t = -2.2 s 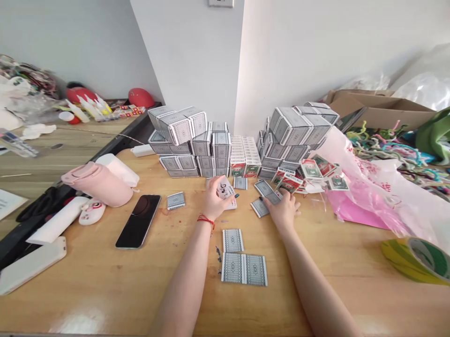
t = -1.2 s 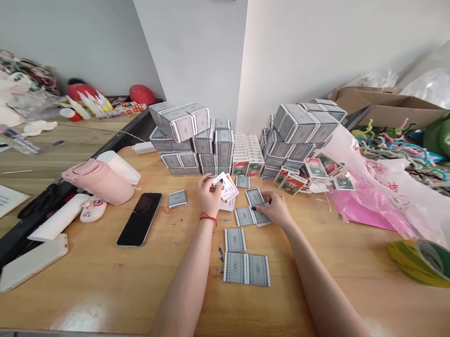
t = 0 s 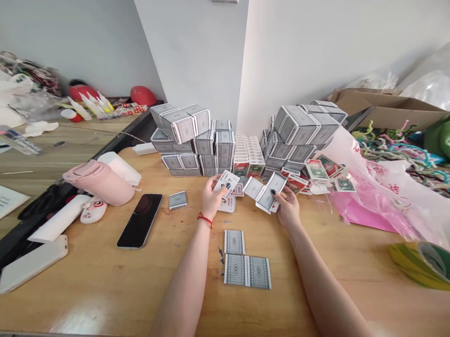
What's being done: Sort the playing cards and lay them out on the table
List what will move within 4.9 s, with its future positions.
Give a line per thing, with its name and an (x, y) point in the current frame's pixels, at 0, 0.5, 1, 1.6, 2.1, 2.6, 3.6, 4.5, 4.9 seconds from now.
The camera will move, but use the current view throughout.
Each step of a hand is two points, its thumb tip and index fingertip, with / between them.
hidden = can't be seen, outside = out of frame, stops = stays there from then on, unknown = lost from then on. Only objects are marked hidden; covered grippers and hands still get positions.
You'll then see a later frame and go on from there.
face-up joker playing card: (226, 184) (235, 191) (235, 191) (239, 223) (237, 196) (232, 189) (233, 190) (235, 196) (233, 198)
pile of face-up cards with a colourful top card: (230, 198) (230, 198) (230, 198) (230, 198) (236, 181) stops
left hand: (227, 187)/(221, 176) (236, 194)/(235, 190) (235, 193)/(235, 190) (240, 226)/(241, 225) (237, 198)/(238, 195) (232, 192)/(228, 183) (233, 193)/(231, 184) (234, 194)/(236, 188) (233, 195)/(235, 191)
right hand: (276, 192)/(280, 188) (277, 189)/(277, 188) (272, 193)/(277, 187) (273, 192)/(277, 186) (273, 192)/(276, 187) (271, 194)/(274, 188) (269, 194)/(272, 188) (266, 196)/(268, 189) (266, 198)/(266, 191)

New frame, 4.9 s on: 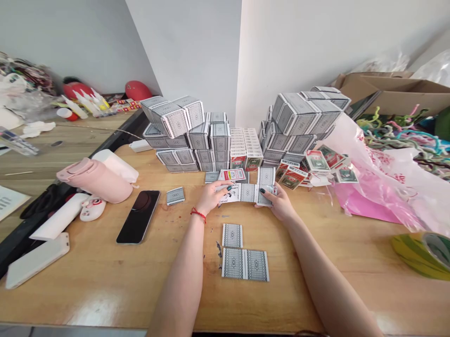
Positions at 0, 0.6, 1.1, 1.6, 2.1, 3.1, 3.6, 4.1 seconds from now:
left hand: (230, 190)/(233, 185) (233, 191)/(236, 189) (237, 195)/(236, 189) (237, 194)/(235, 191) (238, 194)/(235, 192) (237, 196)/(236, 194) (239, 193)/(237, 190) (237, 193)/(237, 190)

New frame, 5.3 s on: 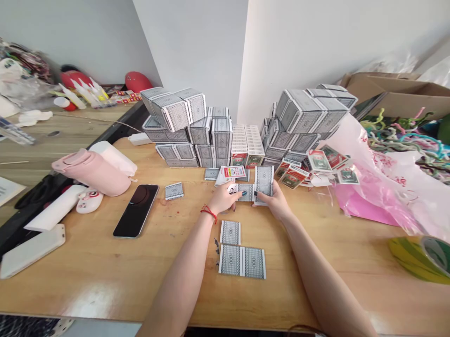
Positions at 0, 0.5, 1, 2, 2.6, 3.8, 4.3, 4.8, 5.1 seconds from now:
L-shaped piece of joined grey-backed cards: (258, 188) (258, 188) (258, 189) (257, 190) (257, 189) (258, 187) (253, 180) (244, 186) (243, 189)
left hand: (246, 193)/(239, 194) (245, 193)/(238, 196) (245, 190)/(239, 196) (243, 186)/(240, 198) (246, 188)/(243, 196) (242, 188)/(236, 199) (253, 200)/(238, 207) unknown
right hand: (257, 193)/(261, 181) (255, 192)/(261, 184) (255, 194)/(260, 185) (254, 196)/(258, 186) (254, 195)/(258, 184) (255, 193)/(262, 184) (262, 187)/(262, 187) (254, 192)/(251, 188) (253, 194)/(250, 192)

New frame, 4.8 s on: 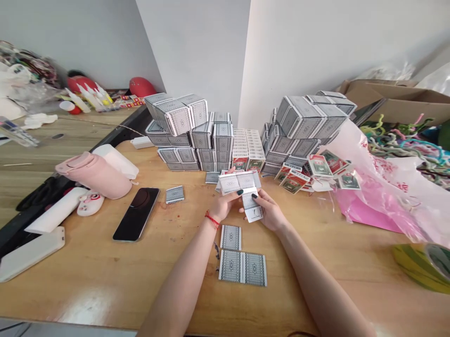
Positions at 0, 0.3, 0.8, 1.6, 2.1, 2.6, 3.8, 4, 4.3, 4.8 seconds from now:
L-shaped piece of joined grey-backed cards: (245, 190) (244, 193) (233, 205) (235, 200) (236, 199) (237, 201) (238, 201) stops
right hand: (255, 197)/(252, 192) (253, 198)/(250, 196) (248, 207)/(245, 203) (254, 195)/(252, 202) (259, 192)/(262, 201) (258, 192)/(261, 202) (260, 194)/(264, 201) (261, 193)/(265, 201) (263, 190)/(263, 200) (262, 190)/(261, 196)

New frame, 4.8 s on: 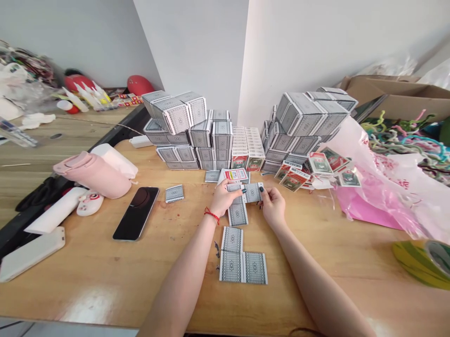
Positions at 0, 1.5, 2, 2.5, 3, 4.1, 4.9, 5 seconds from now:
L-shaped piece of joined grey-backed cards: (241, 200) (241, 205) (241, 205) (239, 206) (230, 200) (254, 191) stops
left hand: (244, 192)/(237, 185) (233, 178)/(253, 188) (233, 178)/(251, 188) (238, 186)/(247, 185) (228, 180)/(238, 175) (234, 182)/(230, 184) (232, 180)/(236, 182) (234, 182)/(238, 181)
right hand: (262, 189)/(261, 195) (262, 189)/(263, 196) (263, 188)/(263, 195) (255, 192)/(257, 194) (261, 189)/(258, 188) (257, 195)/(254, 192) (260, 190)/(263, 186) (261, 190)/(264, 186)

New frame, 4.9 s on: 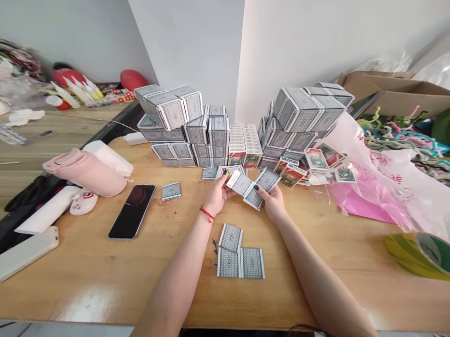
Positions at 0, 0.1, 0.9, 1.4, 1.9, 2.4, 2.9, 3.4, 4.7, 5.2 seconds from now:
L-shaped piece of joined grey-backed cards: (253, 187) (253, 187) (257, 191) (257, 192) (255, 193) (255, 193) (255, 193) (259, 190) (248, 165) (239, 158)
left hand: (229, 176)/(233, 178) (231, 179)/(235, 178) (240, 192)/(240, 189) (242, 189)/(239, 189) (238, 191)/(237, 190) (238, 183)/(231, 191) (237, 182)/(230, 194) (242, 186)/(235, 199) (236, 180)/(235, 182) (230, 180)/(229, 181)
right hand: (257, 187)/(260, 183) (258, 187)/(261, 182) (257, 189)/(262, 183) (258, 188)/(262, 183) (256, 191)/(259, 184) (254, 190)/(258, 182) (255, 190)/(259, 182) (260, 187)/(264, 181) (252, 188)/(252, 185) (230, 194)/(225, 188)

